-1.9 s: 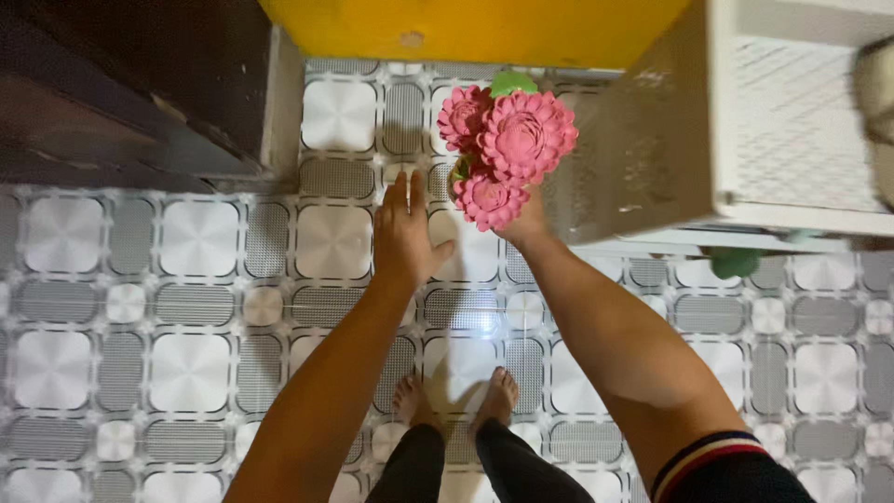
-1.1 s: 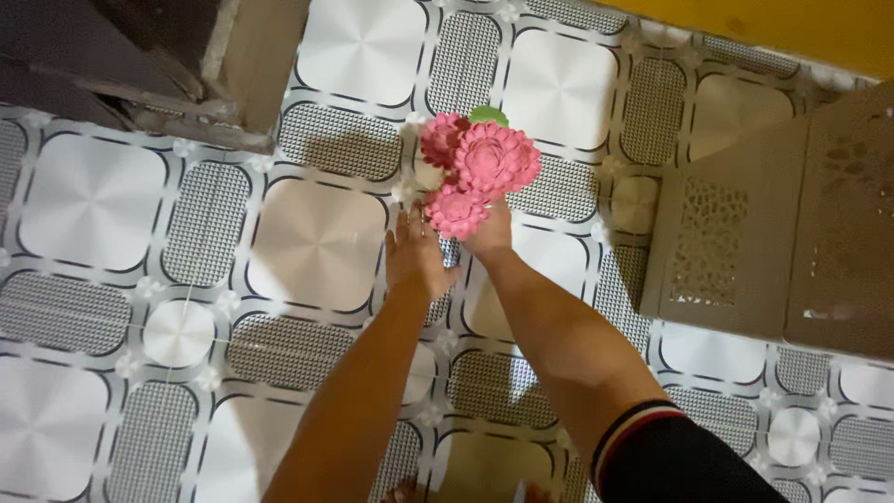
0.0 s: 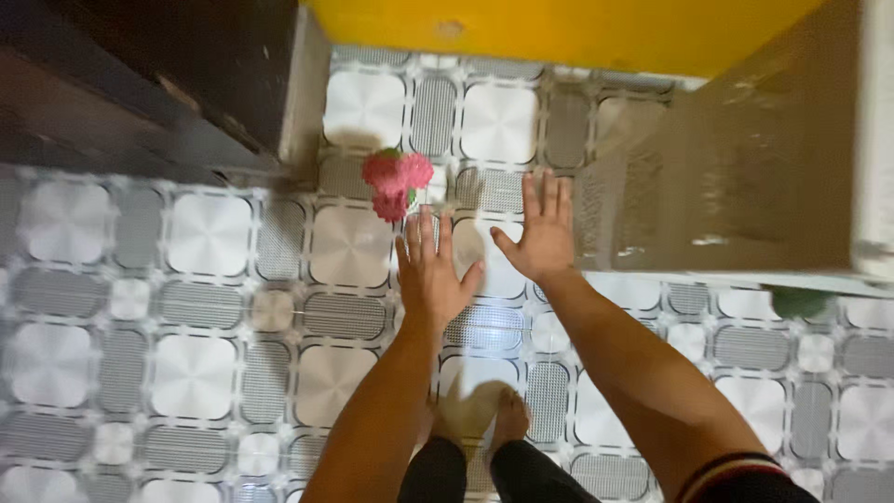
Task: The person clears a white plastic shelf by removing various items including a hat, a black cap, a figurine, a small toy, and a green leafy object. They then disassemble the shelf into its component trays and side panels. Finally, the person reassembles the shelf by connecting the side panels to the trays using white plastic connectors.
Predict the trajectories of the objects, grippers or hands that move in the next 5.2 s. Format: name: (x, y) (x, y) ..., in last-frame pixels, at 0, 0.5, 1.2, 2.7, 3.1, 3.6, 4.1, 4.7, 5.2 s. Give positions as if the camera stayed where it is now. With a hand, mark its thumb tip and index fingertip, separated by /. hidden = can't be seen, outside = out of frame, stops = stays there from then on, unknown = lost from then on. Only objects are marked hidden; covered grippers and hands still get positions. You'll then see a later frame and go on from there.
beige baseball cap: outside outside (876, 126) (408, 247) (401, 250) (377, 210) (346, 231) stops
left hand: (478, 266)/(440, 215) (716, 286)/(683, 177) outside (345, 243)/(351, 199) (355, 269)/(316, 230) (367, 251)/(339, 218) (363, 275)/(325, 226) (545, 456)/(501, 347) outside/(842, 383)
right hand: (495, 232)/(529, 175) (832, 289)/outside outside (451, 264)/(447, 229) (426, 264)/(427, 249) (395, 230)/(400, 223) (393, 257)/(417, 218) (626, 412)/(706, 348) (885, 493)/outside

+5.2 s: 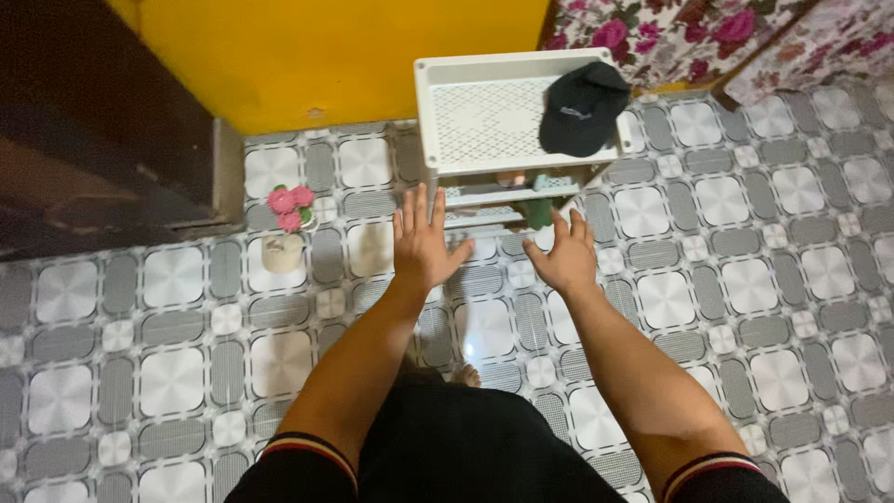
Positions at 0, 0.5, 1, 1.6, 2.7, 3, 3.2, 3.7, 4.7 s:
black baseball cap: (583, 109) (583, 109) (601, 139) (566, 142) (343, 247) (324, 272) (328, 261) (326, 245) (292, 243)
left hand: (471, 243)/(437, 189) (551, 204)/(537, 154) (568, 206)/(543, 169) (558, 176)/(543, 157) (314, 256)/(303, 251) (306, 280)/(298, 275) (306, 275)/(288, 276) (304, 272)/(272, 256) (378, 272)/(345, 232)
right hand: (527, 245)/(556, 212) (601, 186)/(634, 174) (606, 173)/(609, 171) (609, 164)/(609, 143) (356, 233)/(352, 227) (346, 273)/(343, 260) (350, 269)/(350, 259) (348, 252)/(349, 246) (416, 262)/(436, 231)

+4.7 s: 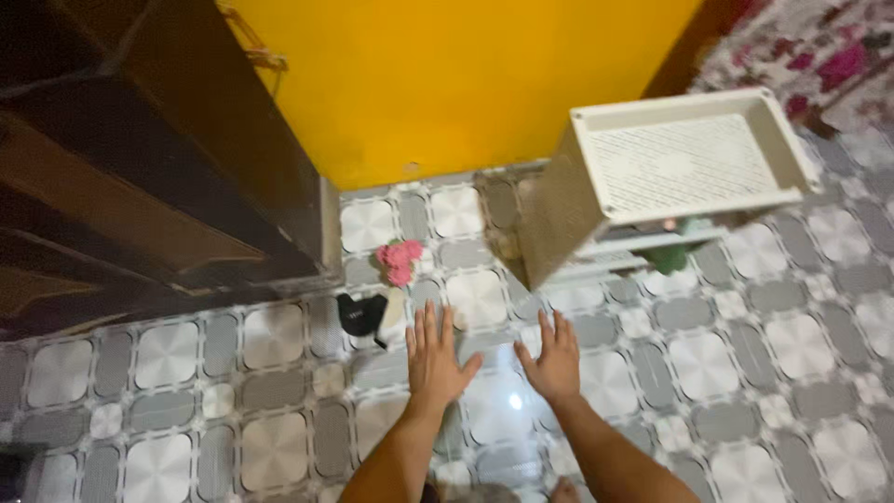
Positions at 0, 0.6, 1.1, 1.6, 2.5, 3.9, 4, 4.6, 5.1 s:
small pink toy figurine: hidden (645, 244) (645, 244) (612, 251) (608, 265) (381, 291) (379, 286) (374, 282) (325, 315)
left hand: (480, 357)/(444, 307) (610, 364)/(584, 305) (617, 323)/(596, 279) (599, 261)/(587, 254) (597, 281)/(597, 250) (372, 314)/(351, 286) (373, 312)/(351, 285) (374, 316)/(348, 288) (396, 313)/(369, 282)
right hand: (516, 345)/(542, 311) (633, 355)/(669, 322) (657, 322)/(683, 299) (661, 267)/(672, 249) (612, 283)/(621, 255) (384, 301)/(383, 280) (381, 296)/(381, 277) (378, 288)/(377, 269) (418, 292)/(426, 265)

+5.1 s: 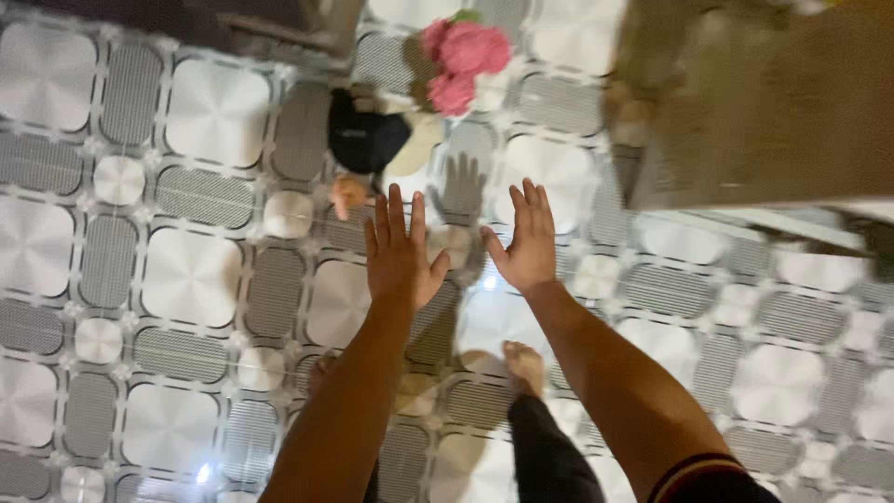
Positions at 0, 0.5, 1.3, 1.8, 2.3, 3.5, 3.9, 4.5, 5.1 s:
small mint-green toy figurine: outside outside outside outside outside (528, 347) (389, 266) (375, 173) (373, 162)
left hand: (444, 256)/(414, 194) (606, 405)/(588, 334) (852, 298)/outside (845, 293)/outside (835, 294)/outside (503, 355)/(498, 280) (399, 293)/(392, 240) (378, 198)/(372, 166) (404, 240)/(370, 182)
right hand: (487, 230)/(515, 189) (681, 356)/(739, 322) outside (862, 249)/(879, 232) outside (512, 323)/(531, 273) (414, 270)/(422, 225) (392, 188)/(394, 156) (441, 211)/(468, 172)

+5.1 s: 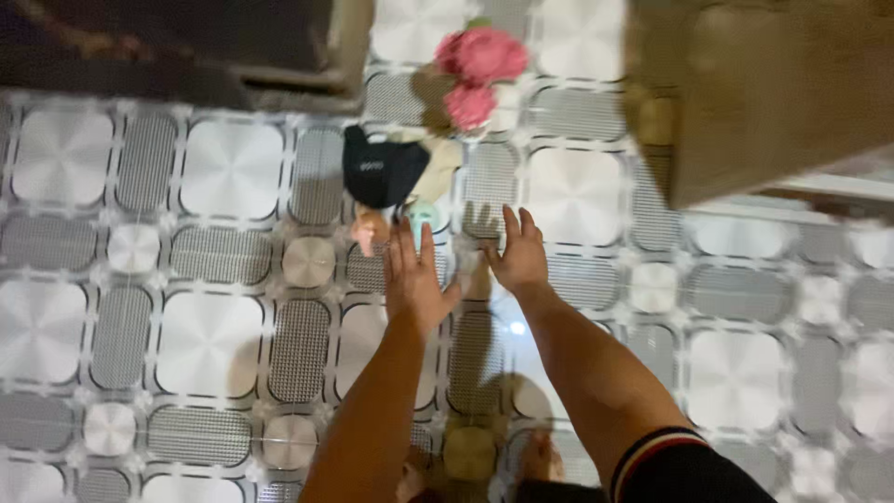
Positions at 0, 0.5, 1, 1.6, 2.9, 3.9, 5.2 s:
green plush whale: outside outside outside outside outside (582, 208) (289, 114)
left hand: (459, 277)/(422, 221) (648, 378)/(646, 278) (855, 431)/(877, 343) (856, 318)/(872, 251) outside/(879, 252) (581, 300)/(504, 228) (347, 204)/(286, 170)
right hand: (486, 247)/(510, 205) (720, 322)/(801, 280) outside outside (885, 327)/outside (586, 285)/(568, 257) (437, 176)/(466, 125)

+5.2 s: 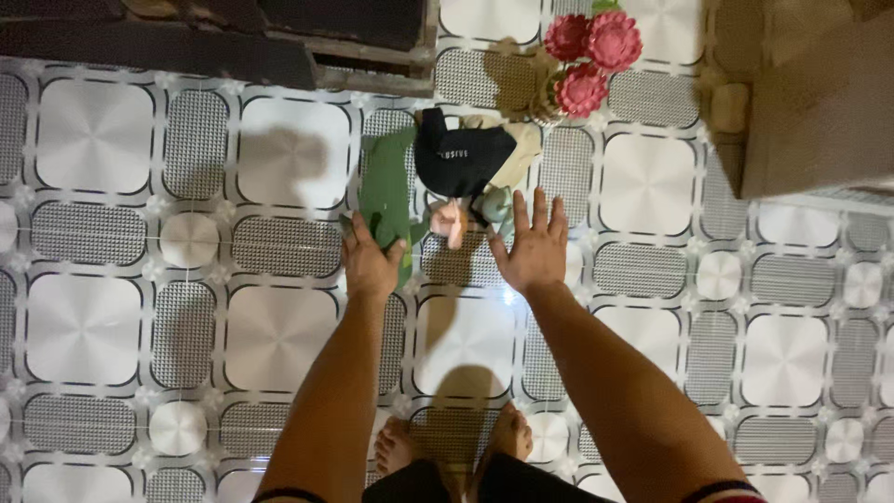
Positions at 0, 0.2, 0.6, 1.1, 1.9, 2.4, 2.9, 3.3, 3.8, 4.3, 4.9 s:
green plush whale: (386, 196) (284, 182) stops
small clear plastic container: (858, 288) (858, 288) (858, 288) (858, 288) (858, 288) (765, 225) (794, 252) (872, 307) (793, 337) (542, 295) (462, 242)
left hand: (405, 246)/(351, 212) (427, 260)/(362, 215) (633, 424)/(577, 314) outside outside (752, 252)/(744, 209) (772, 278)/(773, 234) (845, 332)/(831, 285) (731, 394)/(687, 322) (511, 345)/(455, 279) (461, 293)/(426, 239)
right hand: (492, 236)/(520, 193) (508, 252)/(540, 206) (675, 385)/(752, 330) outside outside (765, 248)/(792, 219) (790, 270)/(812, 245) (865, 335)/outside (783, 374)/(822, 314) (553, 324)/(566, 271) (473, 265)/(480, 223)

